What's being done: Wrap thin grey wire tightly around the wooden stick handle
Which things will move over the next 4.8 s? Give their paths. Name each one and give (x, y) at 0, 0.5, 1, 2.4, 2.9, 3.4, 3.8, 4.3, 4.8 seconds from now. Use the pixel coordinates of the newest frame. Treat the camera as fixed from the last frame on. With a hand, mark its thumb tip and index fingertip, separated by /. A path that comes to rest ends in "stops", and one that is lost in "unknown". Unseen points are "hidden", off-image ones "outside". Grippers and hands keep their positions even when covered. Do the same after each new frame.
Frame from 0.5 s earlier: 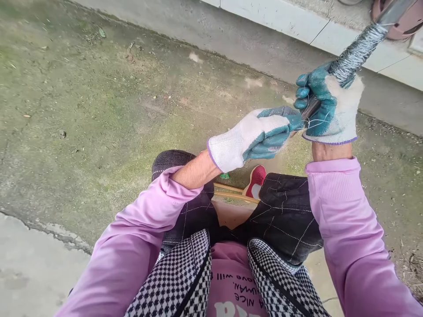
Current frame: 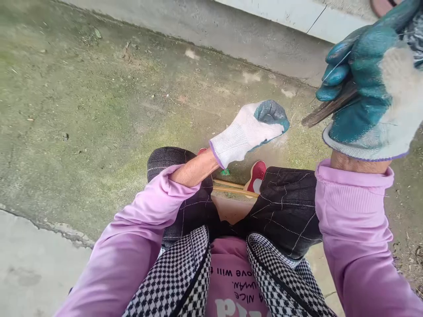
wooden stick wound with grey wire: (400, 63) (389, 110) (375, 71) hidden hidden hidden (359, 103) (364, 99) (357, 92)
thin grey wire: (305, 104) (271, 69) (277, 82) (271, 87) (297, 97) (293, 89) (287, 93) (289, 93) (292, 128)
left hand: (287, 125)/(281, 122) (263, 77)/(245, 96) (257, 78)/(259, 86) (249, 92)/(250, 90) (266, 114)/(266, 116) (258, 111)/(261, 103) (255, 109)/(255, 102) (259, 106)/(255, 108) (262, 135)/(266, 132)
right hand: (364, 39)/(380, 45) (360, 93)/(372, 115) (337, 82)/(346, 82) unknown

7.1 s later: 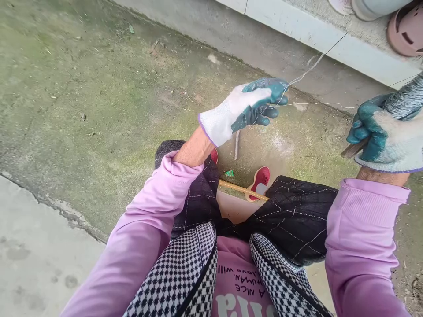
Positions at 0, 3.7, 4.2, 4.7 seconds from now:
wooden stick wound with grey wire: (402, 104) hidden hidden outside
thin grey wire: (297, 99) (266, 97) (275, 103) (290, 129)
left hand: (280, 96)/(283, 90) (202, 49)/(200, 40) (218, 75)/(221, 69) (204, 79)/(211, 70)

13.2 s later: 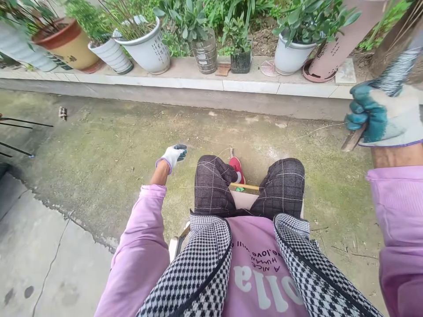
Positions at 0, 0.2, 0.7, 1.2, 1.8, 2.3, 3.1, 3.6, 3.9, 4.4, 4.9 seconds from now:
wooden stick wound with grey wire: (395, 77) (339, 96) (285, 125) (281, 142) (290, 144) (280, 150) (262, 157) (270, 150) (274, 144) (267, 181) (263, 181)
thin grey wire: (311, 132) (289, 131) (271, 158) (264, 164) (251, 159) (248, 160) (257, 178) (261, 165) (264, 168) (255, 173) (254, 183)
left hand: (191, 149)/(185, 146) (185, 142)/(185, 136) (271, 171)/(275, 164) (252, 170)/(256, 170) (221, 162)/(223, 165) (229, 171)/(229, 154) (252, 145)/(254, 146) (258, 173)/(261, 175) (258, 181)/(252, 181) (250, 166)/(249, 168) (254, 174)/(250, 175)
right hand: (338, 90)/(353, 98) (308, 104)/(316, 110) (263, 130)/(268, 133) (266, 151)/(274, 149) (283, 154)/(284, 145) (275, 158)/(275, 146) (266, 165)/(262, 152) (278, 159)/(276, 155) (276, 154)/(276, 159) (275, 185)/(281, 186) (270, 188)/(274, 192)

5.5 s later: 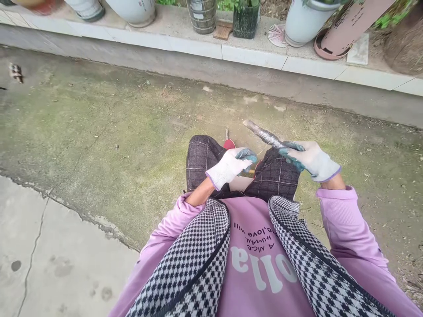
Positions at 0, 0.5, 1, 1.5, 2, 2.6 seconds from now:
wooden stick wound with grey wire: (272, 140) (268, 162) (270, 171) (281, 139) (268, 148) (290, 135)
thin grey wire: (260, 154) (255, 157) (255, 162) (264, 155) (258, 156) (262, 146)
left hand: (253, 161)/(253, 164) (249, 152)/(249, 153) (248, 155)/(245, 155) (254, 161)/(255, 161) (254, 158)/(253, 161) (247, 146)/(244, 158)
right hand: (276, 151)/(281, 157) (279, 167)/(278, 168) (279, 178)/(277, 177) (282, 155)/(284, 158) (275, 159)/(276, 159) (292, 147)/(290, 155)

